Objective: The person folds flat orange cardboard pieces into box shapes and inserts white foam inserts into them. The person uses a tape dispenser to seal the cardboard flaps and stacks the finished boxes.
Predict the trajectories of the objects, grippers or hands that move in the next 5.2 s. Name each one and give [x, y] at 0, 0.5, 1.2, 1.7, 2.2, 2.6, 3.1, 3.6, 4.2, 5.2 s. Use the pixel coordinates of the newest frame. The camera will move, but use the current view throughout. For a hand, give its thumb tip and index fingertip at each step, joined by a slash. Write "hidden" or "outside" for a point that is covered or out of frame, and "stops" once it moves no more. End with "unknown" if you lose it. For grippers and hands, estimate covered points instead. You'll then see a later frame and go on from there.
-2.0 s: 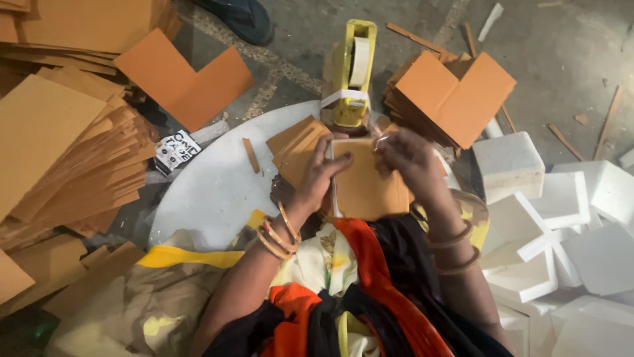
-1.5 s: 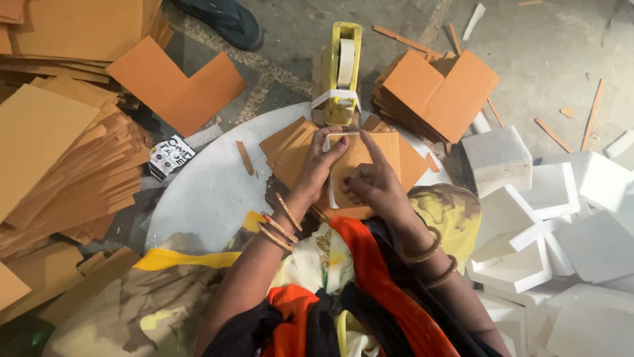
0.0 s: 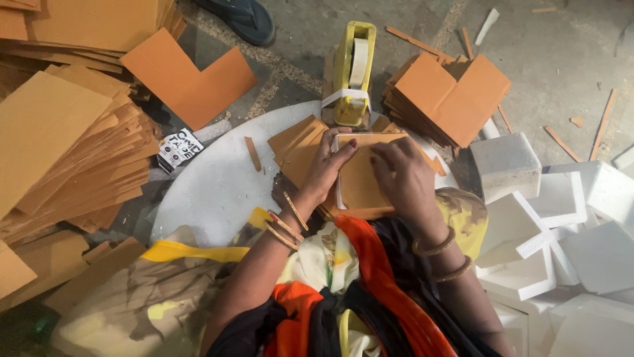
orange cardboard-covered foam corner box: [369, 174] [368, 173] [366, 179] [366, 165] [368, 158] [368, 159] [368, 165] [370, 203] [379, 217] [388, 217]
left hand: [353, 144]/[349, 133] [363, 155]/[348, 136] [360, 161]/[347, 140] [357, 146]/[346, 124] [361, 141]/[348, 113] [359, 144]/[350, 121] [361, 148]/[351, 122] [361, 206]/[355, 177] [371, 236]/[367, 208] [364, 255]/[375, 229]
right hand: [374, 160]/[376, 147] [368, 173]/[367, 161] [356, 107]/[352, 89] [354, 104]/[347, 83] [348, 99]/[343, 75] [351, 103]/[344, 78] [349, 101]/[347, 84] [358, 143]/[361, 107] [370, 166]/[372, 137] [384, 187]/[376, 178]

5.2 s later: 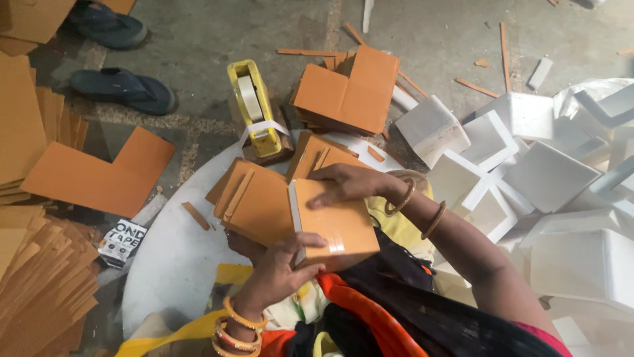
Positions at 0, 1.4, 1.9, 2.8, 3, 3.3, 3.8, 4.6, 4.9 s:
orange cardboard-covered foam corner box: [332, 224] [320, 182] [312, 183] [337, 179] [330, 177] [333, 166] [348, 165] hidden hidden
left hand: [322, 270]/[320, 242] [252, 287]/[247, 286] [249, 322]/[250, 318] unknown
right hand: [316, 198]/[313, 190] [330, 154]/[322, 157] [319, 152]/[316, 160] [353, 155]/[349, 154] [348, 153]/[344, 154] [350, 142]/[348, 149] [377, 151]/[367, 151] [436, 46]/[440, 27] [368, 141]/[371, 130]

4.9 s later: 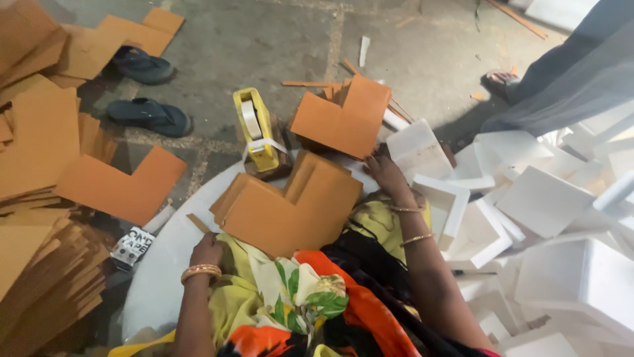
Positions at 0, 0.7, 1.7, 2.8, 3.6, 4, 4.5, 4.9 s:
white foam corner insert: [418, 151] [409, 133] [423, 135] [290, 208] [290, 213] [288, 211] [277, 208] [282, 206]
tan-orange L-shaped cardboard sheet: [292, 213] [292, 213] [286, 217] [284, 179] [286, 182] [280, 180] stops
left hand: [222, 238]/[219, 229] [219, 219]/[207, 209] [254, 218]/[233, 210] [282, 214]/[266, 193] [277, 220]/[265, 183] [274, 211]/[267, 180] [282, 205]/[273, 175] [284, 203]/[274, 181]
right hand: [362, 163]/[366, 153] [405, 152]/[440, 112] [431, 153]/[452, 137] [271, 251]/[275, 216] [316, 176]/[321, 156] [302, 215]/[301, 191] [298, 208]/[293, 186] [324, 136]/[326, 89]

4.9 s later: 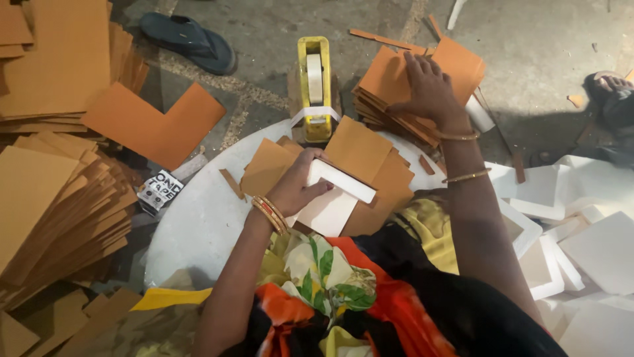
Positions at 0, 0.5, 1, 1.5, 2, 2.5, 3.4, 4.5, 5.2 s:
white foam corner insert: [333, 194] [324, 192] [336, 171] [333, 175] [326, 169] [330, 175] [331, 174] [318, 173] [316, 180]
tan-orange L-shaped cardboard sheet: [337, 161] [329, 152] [337, 143] [339, 144] [335, 140] [337, 149] [339, 151] [320, 150] [319, 156]
darker orange L-shaped cardboard sheet: [423, 89] [378, 177] [352, 206] [369, 207] [354, 189] [340, 194] [340, 193] [329, 194] [326, 201]
left hand: [331, 185]/[324, 157] [331, 174]/[322, 147] [333, 167]/[322, 139] [330, 168]/[323, 143] [332, 161]/[322, 138] [333, 181]/[322, 145] [335, 176]/[320, 149] [320, 171]/[297, 154] [318, 177]/[299, 158]
right hand: [388, 111]/[407, 52] [351, 212]/[394, 153] [323, 238]/[341, 195] [329, 241]/[337, 212] [315, 229]/[315, 202] [317, 220]/[325, 178] [314, 224]/[325, 178] [369, 150]/[343, 126] [330, 180]/[337, 151]

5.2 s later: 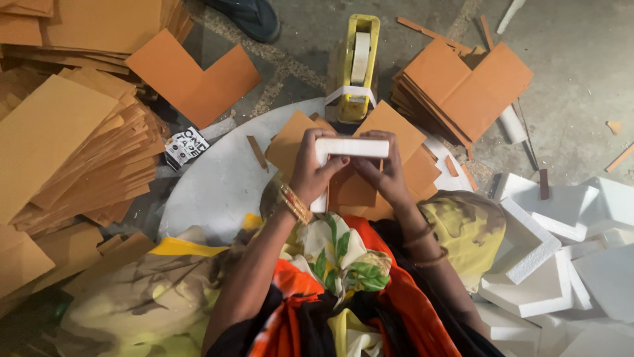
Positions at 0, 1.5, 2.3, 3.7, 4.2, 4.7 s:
white foam corner insert: [344, 161] [345, 140] [347, 136] [345, 148] [344, 151] [344, 183]
tan-orange L-shaped cardboard sheet: [351, 138] [351, 119] [353, 114] [350, 127] [350, 129] [343, 159]
darker orange L-shaped cardboard sheet: [353, 181] [350, 164] [353, 160] [349, 173] [350, 176] [349, 199]
left hand: [347, 158]/[331, 136] [345, 137]/[325, 117] [348, 131]/[329, 113] [345, 145]/[326, 127] [341, 147]/[327, 127] [333, 182]/[323, 159]
right hand: [357, 163]/[369, 136] [364, 85]/[364, 94] [360, 142]/[366, 151] [361, 112]/[372, 90] [355, 115]/[361, 83] [359, 149]/[360, 119]

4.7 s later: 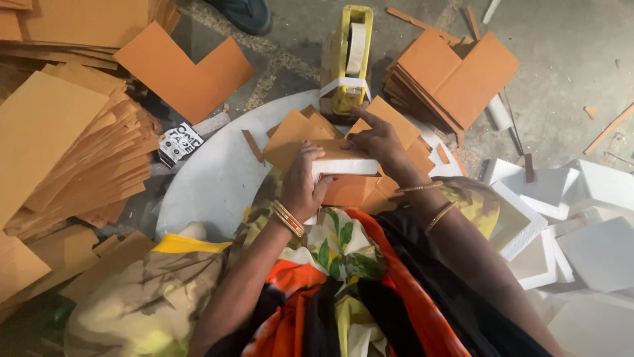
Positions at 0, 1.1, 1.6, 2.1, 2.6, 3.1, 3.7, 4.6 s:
white foam corner insert: [342, 174] [333, 176] [337, 133] [339, 137] [341, 143] [337, 142] [343, 129] [344, 129]
tan-orange L-shaped cardboard sheet: [341, 150] [337, 151] [347, 107] [347, 115] [346, 121] [342, 121] [349, 108] [349, 110]
darker orange L-shaped cardboard sheet: [348, 189] [342, 192] [348, 157] [345, 162] [344, 166] [341, 165] [345, 155] [346, 156]
left hand: [332, 173]/[322, 151] [320, 176]/[308, 152] [322, 177]/[301, 154] [344, 136]/[327, 107] [338, 143]/[334, 116] [335, 141]/[330, 119] [343, 126]/[336, 106] [342, 128]/[335, 108]
right hand: [355, 140]/[355, 110] [353, 135]/[344, 129] [371, 142]/[378, 123] [364, 144]/[369, 122] [357, 149]/[360, 123] [353, 74]/[350, 84] [355, 145]/[352, 144] [347, 135]/[357, 123]

